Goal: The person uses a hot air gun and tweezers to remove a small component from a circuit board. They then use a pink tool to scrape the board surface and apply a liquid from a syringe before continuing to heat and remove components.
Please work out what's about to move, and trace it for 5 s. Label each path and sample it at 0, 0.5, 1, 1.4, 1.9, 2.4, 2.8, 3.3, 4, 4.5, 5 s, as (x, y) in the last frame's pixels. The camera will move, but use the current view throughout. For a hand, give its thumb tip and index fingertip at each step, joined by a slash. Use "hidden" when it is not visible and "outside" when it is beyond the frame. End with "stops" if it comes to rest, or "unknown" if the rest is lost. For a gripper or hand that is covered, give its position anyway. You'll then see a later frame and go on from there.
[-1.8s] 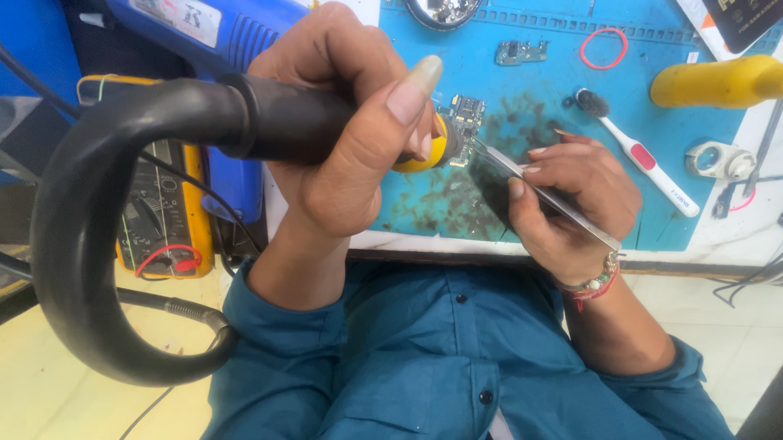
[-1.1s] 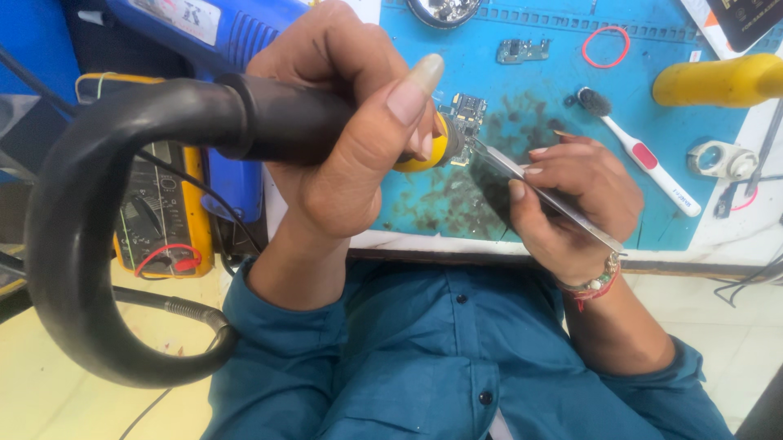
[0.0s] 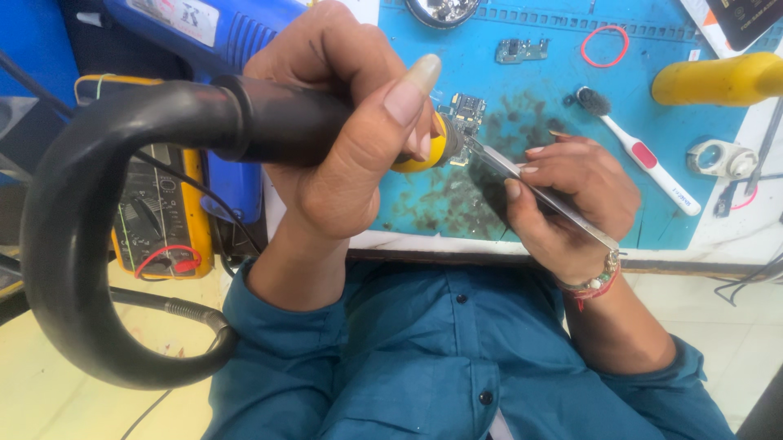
black and yellow hot air gun: (319, 126) (318, 125) (319, 126) (317, 127) (315, 128) (314, 127) (286, 167) outside outside (9, 154) (17, 164)
metal tweezers: (543, 194) (542, 193) (542, 193) (542, 193) (543, 193) (544, 193) (561, 184) (557, 189) (560, 190) (558, 192) (568, 186)
clear plastic syringe: hidden hidden hidden hidden hidden hidden hidden (338, 156) (338, 156) (338, 156) (361, 134)
left hand: (413, 75)/(381, 121) (410, 78)/(379, 119) (410, 78)/(383, 119) (408, 81)/(381, 121) (408, 80)/(381, 121) (406, 81)/(379, 121) (345, 127)/(333, 159) (4, 408)/(93, 286) outside/(24, 173) (26, 242)/(92, 201) (362, 157)/(340, 122)
right hand: (512, 176)/(532, 172) (510, 176)/(529, 172) (510, 176)/(529, 172) (511, 175)/(530, 171) (512, 177)/(531, 172) (513, 176)/(533, 172) (532, 168)/(551, 163) (533, 172)/(551, 174) (534, 173)/(550, 175) (531, 174)/(546, 177) (547, 179)/(566, 162)

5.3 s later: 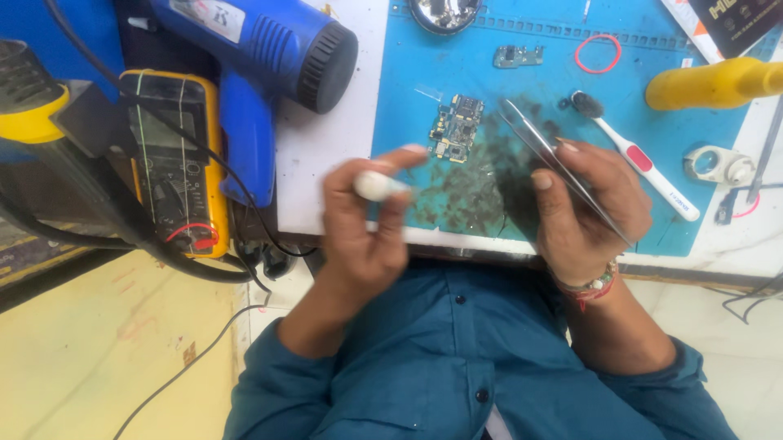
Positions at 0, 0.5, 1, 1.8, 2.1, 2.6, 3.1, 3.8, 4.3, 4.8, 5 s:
metal tweezers: (563, 171) (572, 247) (569, 257) (559, 195) (540, 177) (531, 170) (536, 172) (534, 172) stops
clear plastic syringe: (377, 187) (467, 205) (468, 206) (380, 138) (355, 107) (347, 103) stops
left hand: (406, 194)/(382, 166) (476, 208)/(460, 185) (474, 211)/(463, 189) (382, 153)/(366, 122) (363, 136)/(342, 103) (447, 168)/(426, 133) stops
right hand: (541, 172)/(566, 150) (562, 243)/(575, 224) (550, 248)/(566, 236) (542, 190)/(550, 179) (514, 167)/(521, 156) (505, 162)/(511, 147) stops

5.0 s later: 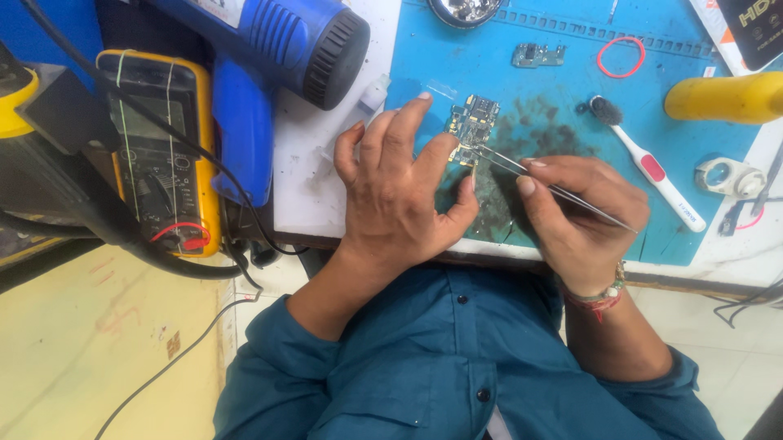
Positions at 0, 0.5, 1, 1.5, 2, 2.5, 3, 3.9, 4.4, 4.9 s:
metal tweezers: (554, 188) (556, 190) (561, 188) (561, 190) (560, 192) (560, 192) (559, 192) (564, 191) (564, 189) (575, 192)
right hand: (527, 178)/(535, 168) (530, 180)/(539, 171) (532, 176)/(542, 167) (530, 177)/(540, 168) (530, 179)/(538, 169) (527, 174)/(537, 162) (530, 179)/(538, 171) (533, 177)/(541, 169) (535, 175)/(544, 168) (546, 174)/(558, 167)

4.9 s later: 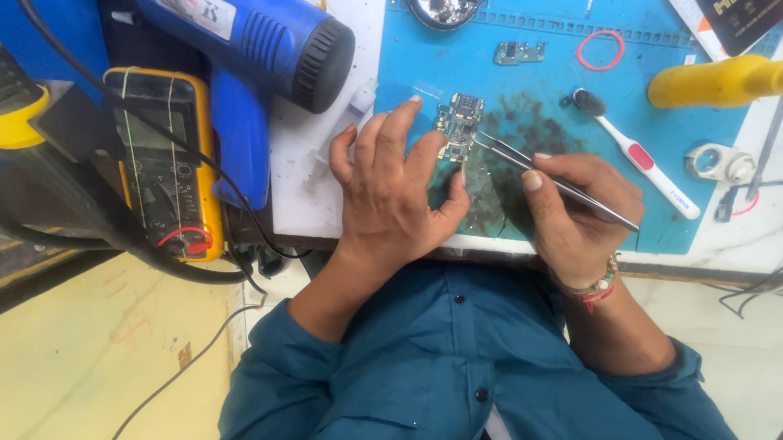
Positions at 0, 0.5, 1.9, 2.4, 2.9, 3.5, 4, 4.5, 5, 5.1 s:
metal tweezers: (557, 182) (702, 242) (695, 146) stops
larger phone circuit board: (459, 127) (458, 128) (472, 132) (475, 127) (475, 121) stops
pink scraping tool: hidden hidden hidden (609, 199) (549, 186) stops
left hand: (458, 176)/(437, 137) (458, 178)/(440, 131) (464, 177)/(444, 133) (469, 171)/(449, 133) (467, 169)/(449, 126) stops
right hand: (531, 167)/(542, 159) (669, 207)/(677, 195) (773, 61)/outside (573, 169)/(579, 163) (515, 171)/(525, 155) (509, 171)/(517, 154) stops

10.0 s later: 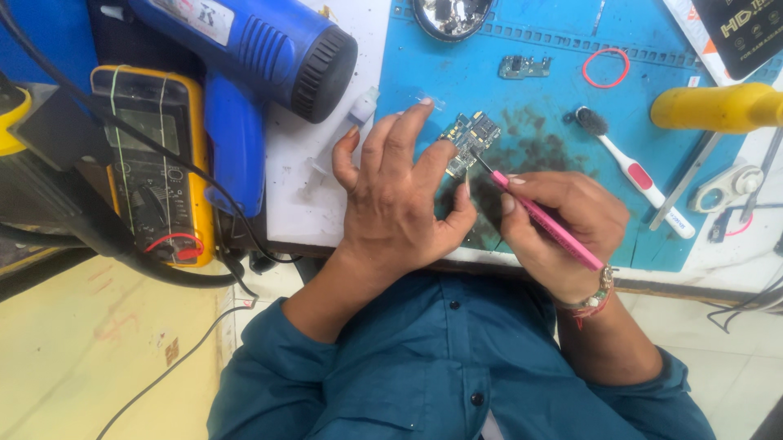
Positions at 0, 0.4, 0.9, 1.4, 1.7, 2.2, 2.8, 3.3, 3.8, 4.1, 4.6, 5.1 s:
right hand: (506, 195)/(513, 183) (507, 194)/(515, 183) (510, 193)/(516, 182) (507, 193)/(515, 184) (509, 193)/(515, 184) (509, 194)/(516, 183) (510, 193)/(517, 184) (510, 195)/(519, 186) (514, 191)/(522, 183) (524, 191)/(531, 186) (519, 194)/(525, 190) (520, 191)/(528, 184)

